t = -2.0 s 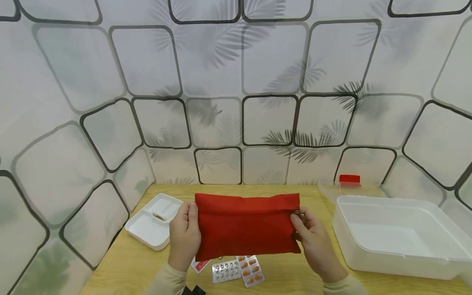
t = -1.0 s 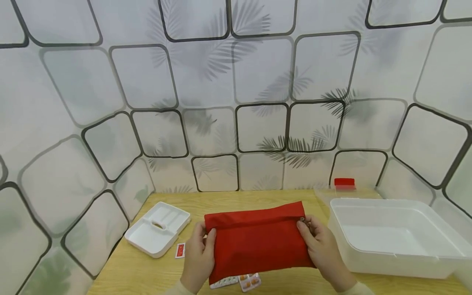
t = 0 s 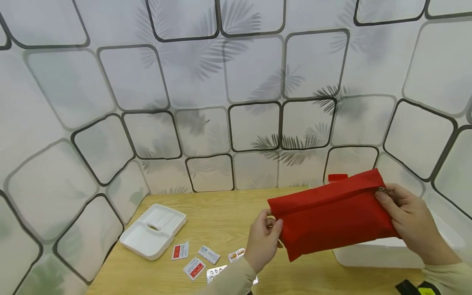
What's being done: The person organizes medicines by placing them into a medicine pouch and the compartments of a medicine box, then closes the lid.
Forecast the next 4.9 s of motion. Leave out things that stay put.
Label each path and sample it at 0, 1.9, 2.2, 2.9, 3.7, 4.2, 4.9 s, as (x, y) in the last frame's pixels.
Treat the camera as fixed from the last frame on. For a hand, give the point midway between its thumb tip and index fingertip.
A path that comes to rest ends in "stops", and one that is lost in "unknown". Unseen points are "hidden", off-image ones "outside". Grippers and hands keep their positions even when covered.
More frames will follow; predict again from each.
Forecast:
red zippered medicine pouch: (332, 215) (378, 227) (374, 228) (375, 230) (336, 230) (298, 230) (288, 227)
white medicine box with clear lid and red latch: (395, 243) (395, 243) (395, 243) (377, 232) (341, 234) (303, 234) (291, 230)
left hand: (282, 217) (346, 245) (345, 245) (341, 233) (299, 233) (260, 231) (248, 228)

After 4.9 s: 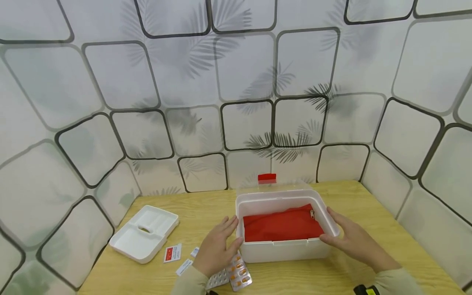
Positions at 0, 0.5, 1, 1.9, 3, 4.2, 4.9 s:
white medicine box with clear lid and red latch: (284, 229) (285, 231) (284, 234) (292, 238) stops
white compartment tray: (145, 233) (145, 233) (145, 233) (145, 233) (146, 233) (165, 221) (171, 219)
left hand: (241, 227) (241, 227) (239, 227) (206, 225) (129, 242) (164, 217) (168, 218)

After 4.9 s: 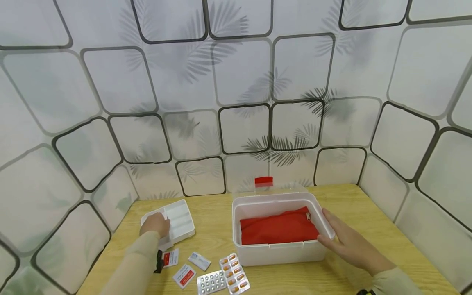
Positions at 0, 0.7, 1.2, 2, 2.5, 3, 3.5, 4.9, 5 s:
white compartment tray: (169, 223) (175, 216) (203, 207) (252, 212) (266, 212) (265, 217) stops
left hand: (165, 222) (172, 215) (199, 207) (249, 210) (264, 212) (263, 216) (263, 219) stops

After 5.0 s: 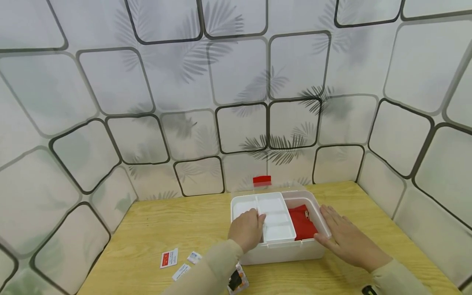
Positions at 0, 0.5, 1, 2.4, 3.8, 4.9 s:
left hand: (261, 219) (261, 219) (261, 220) (258, 236) (218, 242) (218, 256)

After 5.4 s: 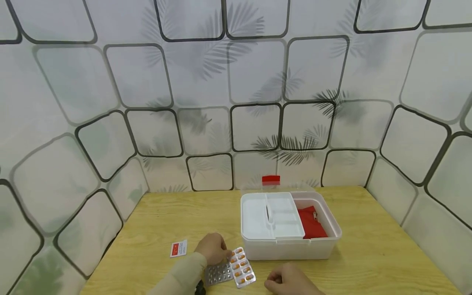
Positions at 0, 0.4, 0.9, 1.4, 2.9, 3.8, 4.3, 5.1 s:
blister pack of orange capsules: (241, 267) (241, 267) (240, 266) (240, 267) (223, 246) (228, 213) (249, 212) (256, 222)
left hand: (228, 253) (228, 254) (227, 254) (230, 249) (213, 231) (218, 200) (240, 197) (253, 204)
right hand: (266, 285) (257, 287) (254, 285) (255, 283) (324, 215) unknown

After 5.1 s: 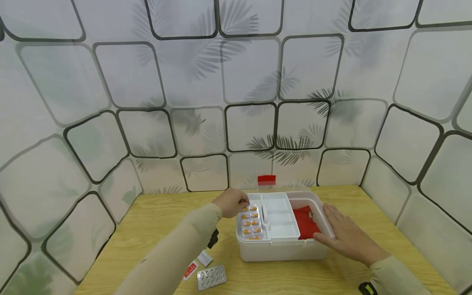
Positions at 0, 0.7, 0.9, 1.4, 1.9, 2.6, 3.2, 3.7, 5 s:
left hand: (248, 205) (247, 207) (247, 208) (249, 208) (249, 206) (201, 209) (167, 235) (160, 246) (171, 245)

